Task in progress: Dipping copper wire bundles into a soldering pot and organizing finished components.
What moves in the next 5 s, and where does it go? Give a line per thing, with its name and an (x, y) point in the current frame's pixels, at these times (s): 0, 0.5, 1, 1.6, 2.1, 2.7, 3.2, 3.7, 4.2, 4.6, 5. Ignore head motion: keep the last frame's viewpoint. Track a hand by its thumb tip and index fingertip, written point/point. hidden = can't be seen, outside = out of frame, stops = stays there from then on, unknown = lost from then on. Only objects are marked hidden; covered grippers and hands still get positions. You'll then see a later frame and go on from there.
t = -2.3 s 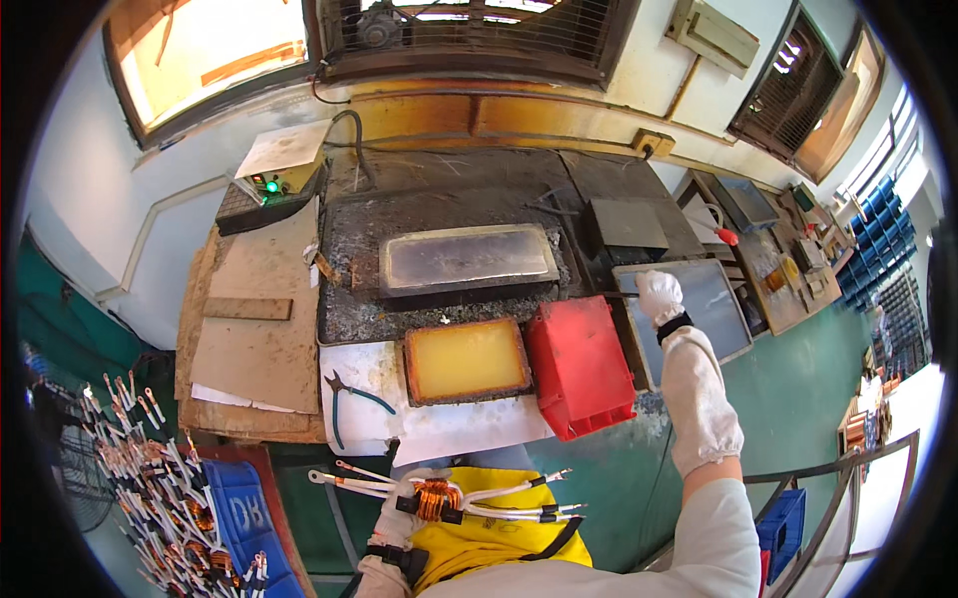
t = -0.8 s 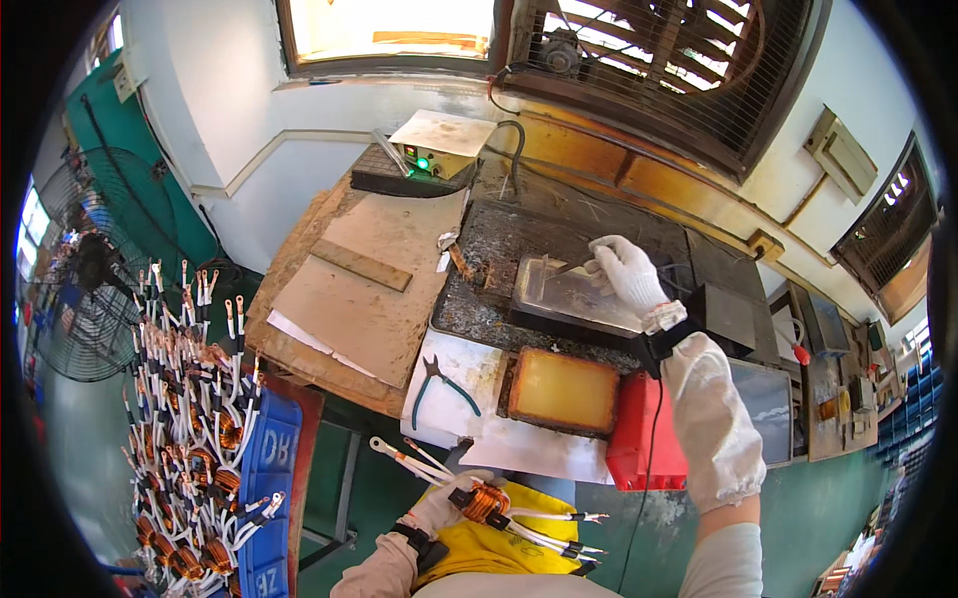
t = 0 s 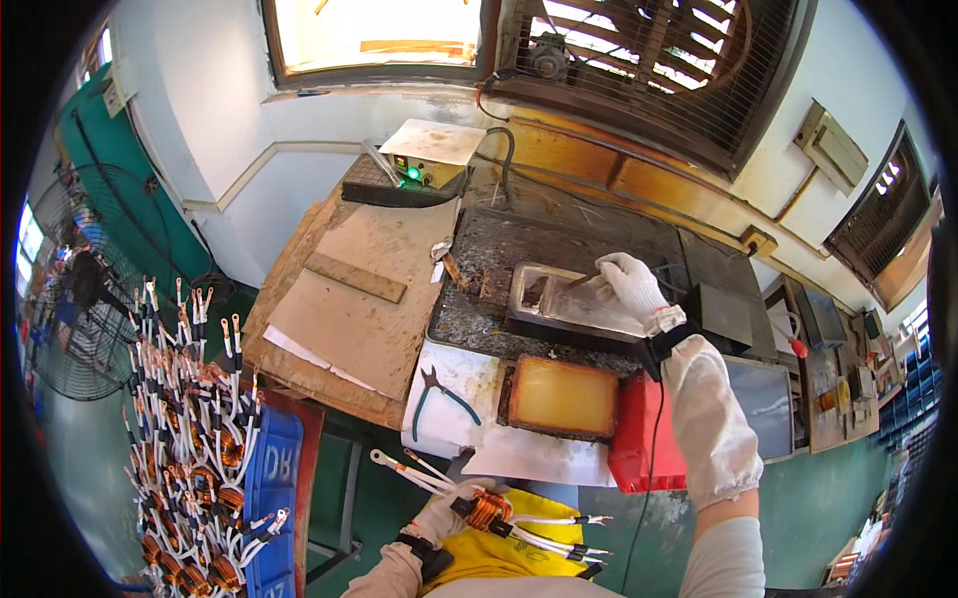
thin metal scraper: (582, 280) (629, 295) (654, 307) (651, 312) (656, 324) (670, 289) (667, 285) (672, 287) (687, 302) (699, 296) (687, 293)
right hand: (606, 265)/(599, 266) (654, 282)/(647, 282) (686, 294)/(679, 293) (682, 307)/(673, 303) (685, 318)/(678, 314) (691, 288)/(684, 283) (691, 288)/(684, 283) (697, 296)/(691, 291) (708, 302)/(701, 296) (718, 290)/(711, 289) (709, 289)/(702, 286)

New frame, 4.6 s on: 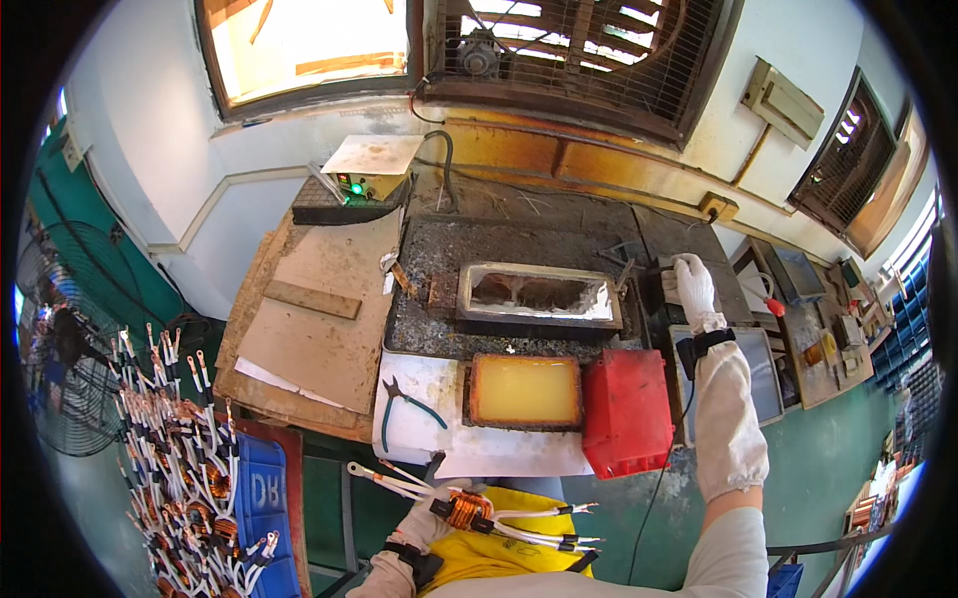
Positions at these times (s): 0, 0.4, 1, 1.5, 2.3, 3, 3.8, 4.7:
copper coil with white leads: (469, 510) (469, 510) (470, 511) (468, 509) (478, 501) (558, 514) (574, 517) (557, 528)
left hand: (455, 484)/(468, 485) (449, 484)/(467, 484) (451, 486)/(468, 484) (449, 483)/(470, 483) (453, 481)/(474, 479) (534, 545)/(528, 507) (484, 495)/(484, 475) (511, 520)/(520, 507)
right hand: (677, 261)/(670, 261) (666, 262)/(660, 260) (672, 259)/(666, 261) (691, 304)/(688, 301) (649, 486)/(638, 472) (541, 540)/(561, 498) (558, 537)/(586, 492) (555, 548)/(554, 502)

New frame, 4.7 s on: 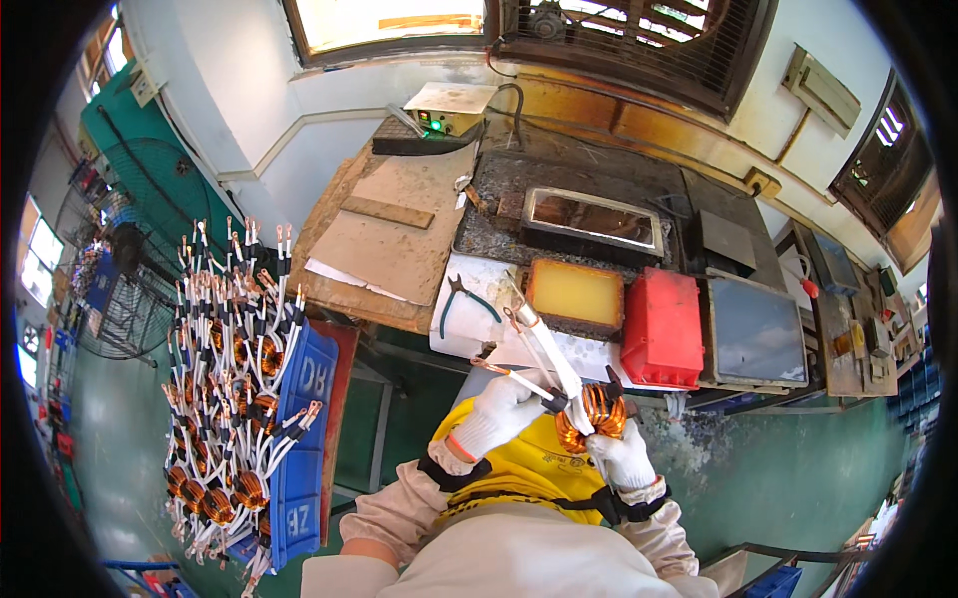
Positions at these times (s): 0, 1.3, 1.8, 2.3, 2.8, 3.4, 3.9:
copper coil with white leads: (590, 419) (656, 382) (682, 335) stops
left hand: (549, 399)/(559, 386) (535, 378)/(528, 349) (505, 401)/(505, 404) (502, 413)/(495, 439) (502, 413)/(495, 439) (411, 348)/(403, 334) (307, 303)/(268, 294)
right hand: (585, 441)/(588, 400) (646, 401)/(664, 368) (667, 349)/(684, 328) (672, 348)/(691, 329) stops

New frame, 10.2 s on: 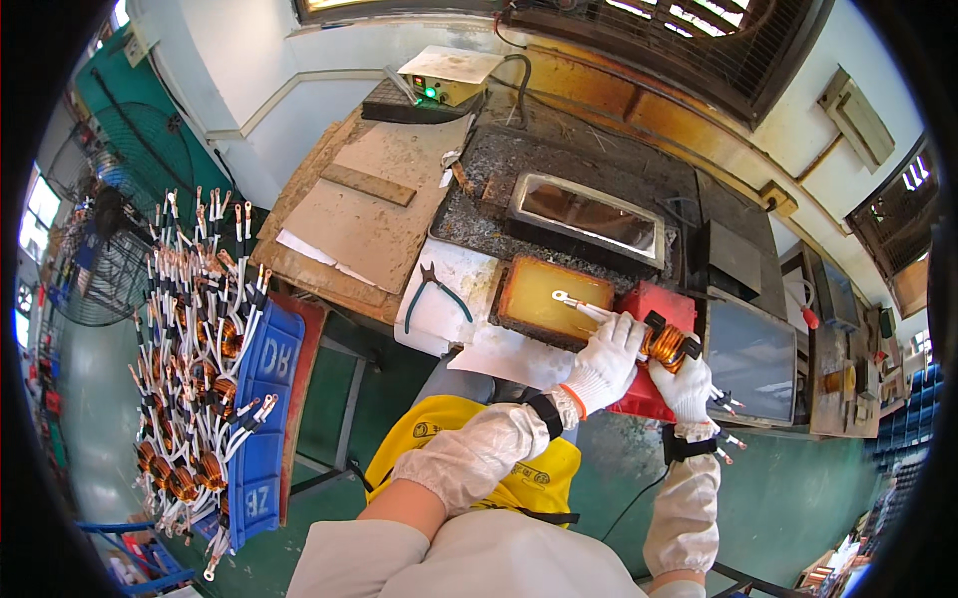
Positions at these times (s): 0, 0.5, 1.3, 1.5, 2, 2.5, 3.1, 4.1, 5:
copper coil with white leads: (668, 344) (666, 344) (666, 343) (671, 335) (669, 304) (671, 303) (666, 286) stops
left hand: (631, 363)/(635, 323) (631, 369)/(633, 322) (576, 344)/(576, 300) (429, 293)/(422, 263) (249, 298)/(217, 279) (253, 296)/(227, 285) stops
right hand: (655, 358)/(677, 338) (656, 359)/(677, 336) (654, 358)/(676, 341) (655, 348)/(680, 336) (652, 313)/(675, 302) (657, 309)/(676, 297) (650, 296)/(676, 290) stops

